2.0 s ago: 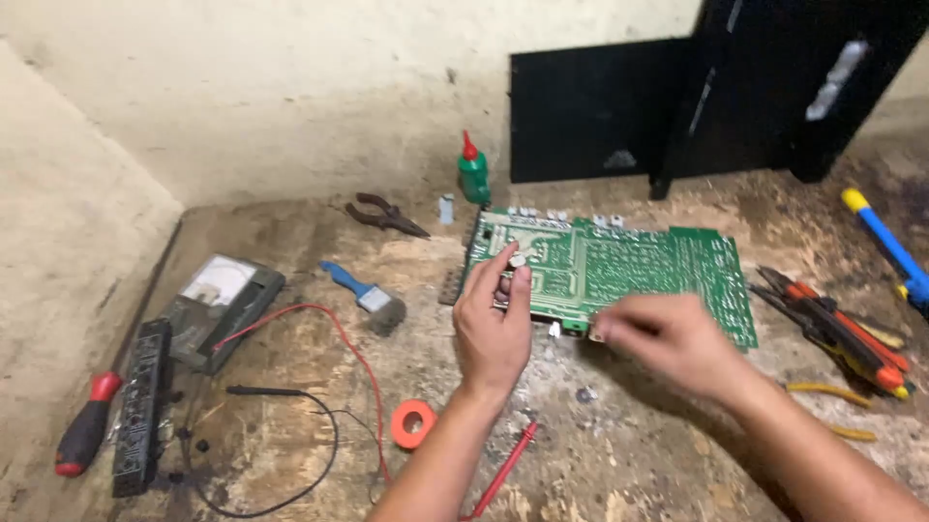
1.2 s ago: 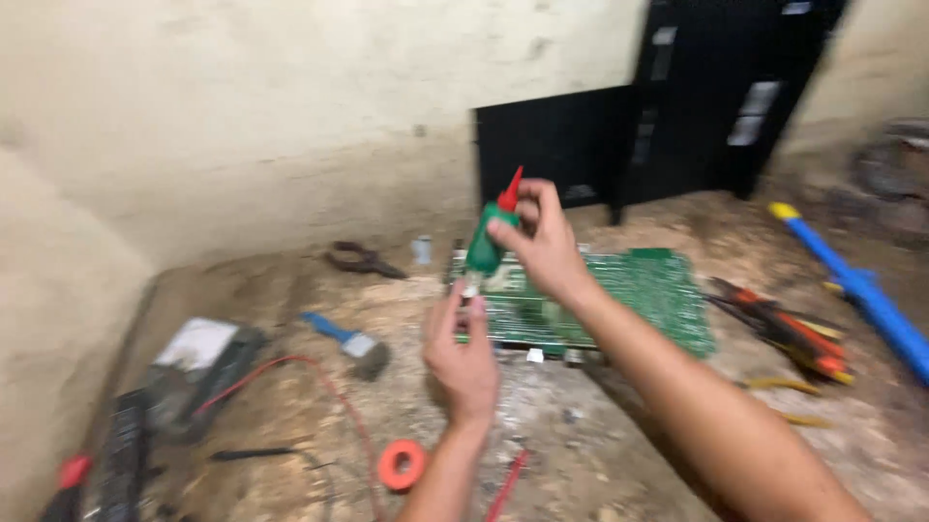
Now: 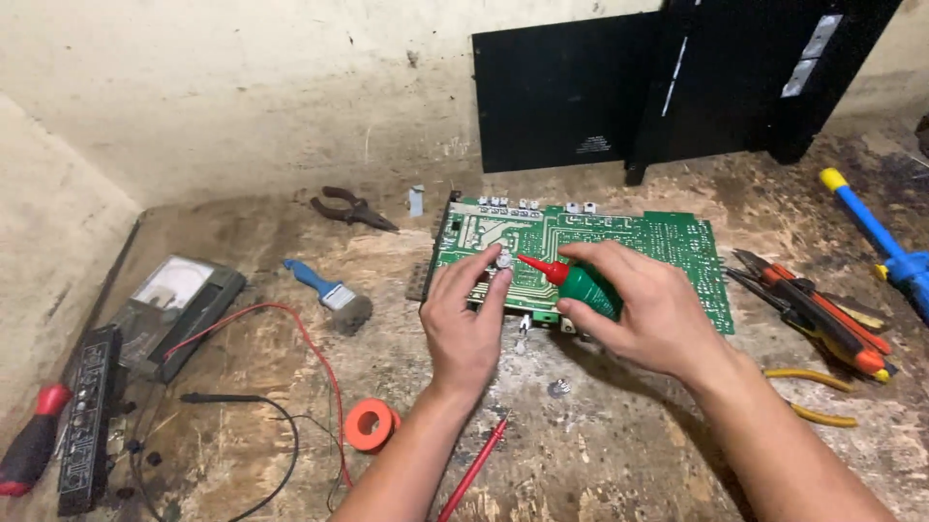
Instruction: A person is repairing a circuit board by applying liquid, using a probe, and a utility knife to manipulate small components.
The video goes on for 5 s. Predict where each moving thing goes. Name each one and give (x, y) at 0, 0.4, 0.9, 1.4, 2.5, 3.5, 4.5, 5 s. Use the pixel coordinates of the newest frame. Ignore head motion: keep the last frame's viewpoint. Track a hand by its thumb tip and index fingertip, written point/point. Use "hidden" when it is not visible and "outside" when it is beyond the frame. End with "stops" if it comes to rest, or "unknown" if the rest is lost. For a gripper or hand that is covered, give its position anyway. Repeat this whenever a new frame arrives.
small silver potentiometer: (504, 260) (510, 266) (515, 270) (512, 271) (518, 276) (521, 279) stops
left hand: (507, 274)/(501, 249) (511, 279)/(507, 254) (516, 282)/(512, 258) (514, 281)/(511, 258) (518, 283)/(517, 265) (521, 290)/(520, 270) (522, 293)/(523, 273) (526, 293)/(528, 274)
right hand: (563, 303)/(561, 254) (568, 302)/(559, 268) (566, 305)/(561, 268) (563, 307)/(561, 272) (568, 308)/(561, 274) (568, 308)/(563, 278) (571, 309)/(569, 282) (573, 311)/(571, 283)

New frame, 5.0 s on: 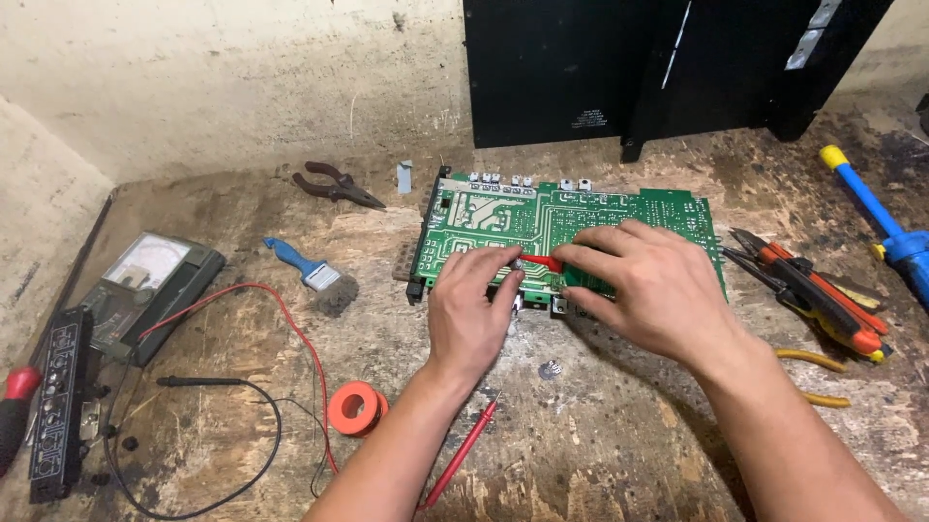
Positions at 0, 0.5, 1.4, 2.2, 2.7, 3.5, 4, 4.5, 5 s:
green squeeze bottle with red nozzle: (578, 274) (578, 274) (581, 271) (368, 133) (355, 157) stops
small silver potentiometer: (517, 264) (516, 262) (514, 258) (477, 258) (453, 258) (495, 247) (487, 244) (498, 252) (508, 253)
orange and black utility knife bunch: (819, 296) (819, 296) (819, 296) (819, 296) (825, 314) (835, 346) (732, 338) (742, 307) (657, 267)
left hand: (518, 272)/(520, 252) (517, 271)/(516, 249) (512, 268)/(514, 248) (496, 269)/(488, 249) (470, 250)/(458, 233) (499, 262)/(490, 239) (494, 262)/(480, 237) (505, 265)/(487, 243) (513, 269)/(497, 254)
right hand: (567, 291)/(564, 262) (567, 291)/(565, 260) (563, 286)/(561, 255) (353, 141)/(346, 77) (429, 84)/(449, 108) (834, 353)/(825, 332) (688, 364)/(681, 345) (596, 291)/(598, 283) (550, 245)/(548, 243)

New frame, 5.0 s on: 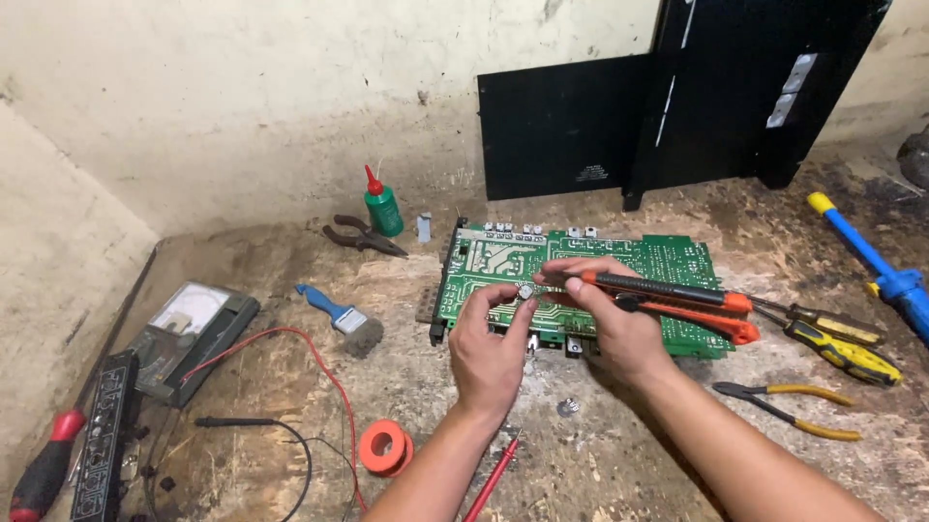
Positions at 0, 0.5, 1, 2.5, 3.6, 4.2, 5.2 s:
small silver potentiometer: (525, 291) (531, 295) (530, 295) (526, 294) (527, 295) (521, 286) (506, 289)
orange and black utility knife bunch: (660, 300) (644, 306) (643, 308) (632, 318) (635, 317) (657, 298) (651, 445)
left hand: (530, 306)/(515, 292) (537, 309)/(522, 296) (537, 307)/(523, 295) (533, 308)/(521, 293) (534, 309)/(521, 293) (528, 299)/(516, 288) (506, 297)/(494, 284)
right hand: (563, 283)/(561, 281) (542, 290)/(543, 287) (541, 291)/(541, 287) (526, 297)/(526, 289) (532, 296)/(532, 291) (546, 289)/(547, 281) (652, 428)/(630, 389)

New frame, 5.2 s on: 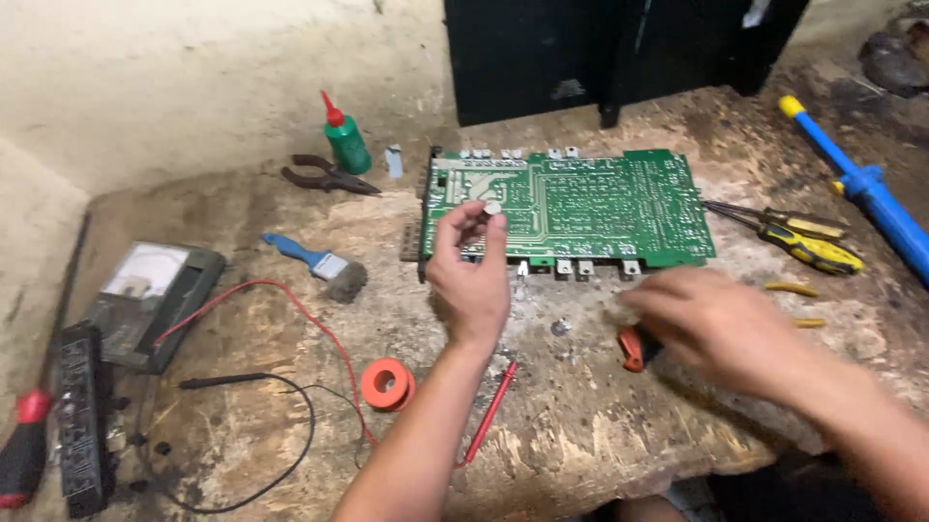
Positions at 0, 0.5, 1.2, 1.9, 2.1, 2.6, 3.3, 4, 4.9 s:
small silver potentiometer: (492, 209) (508, 212) (535, 217) (536, 218) (536, 218) (538, 222) stops
orange and black utility knife bunch: (639, 345) (666, 311) stops
tiny flat component piece: (560, 328) (557, 284) (550, 205) (545, 209) (546, 208) hidden hidden hidden (540, 222)
left hand: (494, 216)/(479, 205) (507, 225)/(500, 207) (534, 229)/(532, 201) (536, 231)/(535, 204) (537, 232)/(536, 204) (535, 237)/(534, 208) (534, 233)/(530, 209) (531, 236)/(511, 211) (536, 237)/(531, 215)
right hand: (639, 330)/(617, 297) (551, 268)/(554, 257) (555, 214)/(555, 208) (556, 218)/(546, 216) (556, 217)/(546, 216) (556, 218)/(552, 221) (551, 223)/(543, 211) (542, 231)/(540, 224) (550, 224)/(548, 217)

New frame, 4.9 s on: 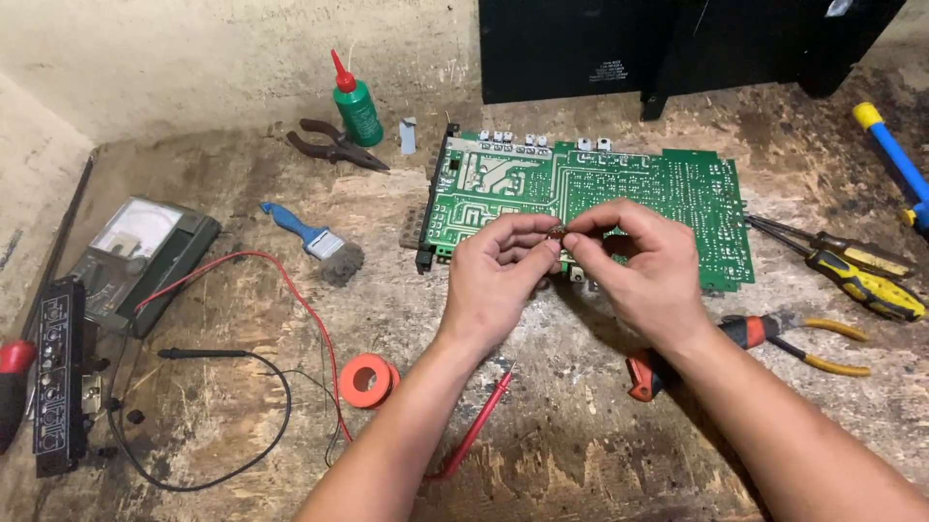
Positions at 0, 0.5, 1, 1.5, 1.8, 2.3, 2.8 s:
small silver potentiometer: (555, 236) (552, 234) (555, 242) (560, 241) (560, 238) (522, 205) (447, 185)
tiny flat component piece: (560, 232) (560, 230) (562, 238) (566, 239) (566, 235) (580, 252) (558, 331)
left hand: (553, 247)/(552, 221) (547, 248)/(546, 225) (549, 254)/(551, 231) (551, 250)/(558, 228) (555, 249)/(555, 208) (526, 224)/(518, 189) (454, 199)/(442, 175)
right hand: (571, 234)/(570, 226) (568, 236)/(567, 224) (568, 240)/(569, 243) (577, 232)/(576, 227) (581, 228)/(579, 219) (597, 246)/(593, 241) (649, 202)/(639, 195)

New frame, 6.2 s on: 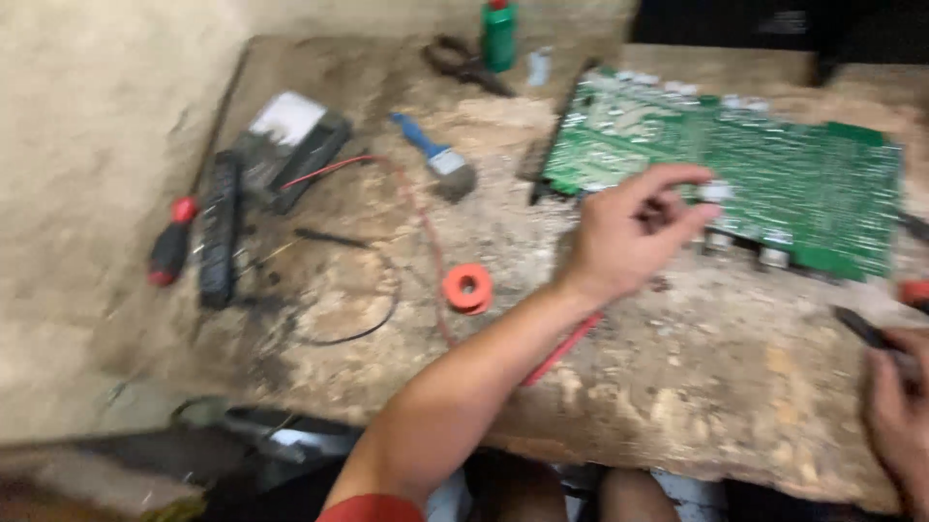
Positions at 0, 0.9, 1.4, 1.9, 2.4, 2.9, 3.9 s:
small silver potentiometer: (714, 191) (657, 164) (626, 131) (474, 63) (360, 58) (391, 53) (417, 71)
orange and black utility knife bunch: (915, 293) outside outside outside stops
yellow-handled cutting pliers: (880, 341) (851, 380) (851, 380) (882, 376) (892, 367) (897, 378) (926, 397)
left hand: (709, 221)/(710, 178) (659, 178)/(656, 148) (631, 143)/(619, 118) (472, 75)/(467, 57) (360, 66)/(356, 59) (390, 68)/(386, 57) (413, 81)/(414, 93)
right hand: (876, 355)/(882, 336) outside outside (908, 411)/(908, 403) (898, 400)/(909, 390) (878, 408)/(924, 371) outside

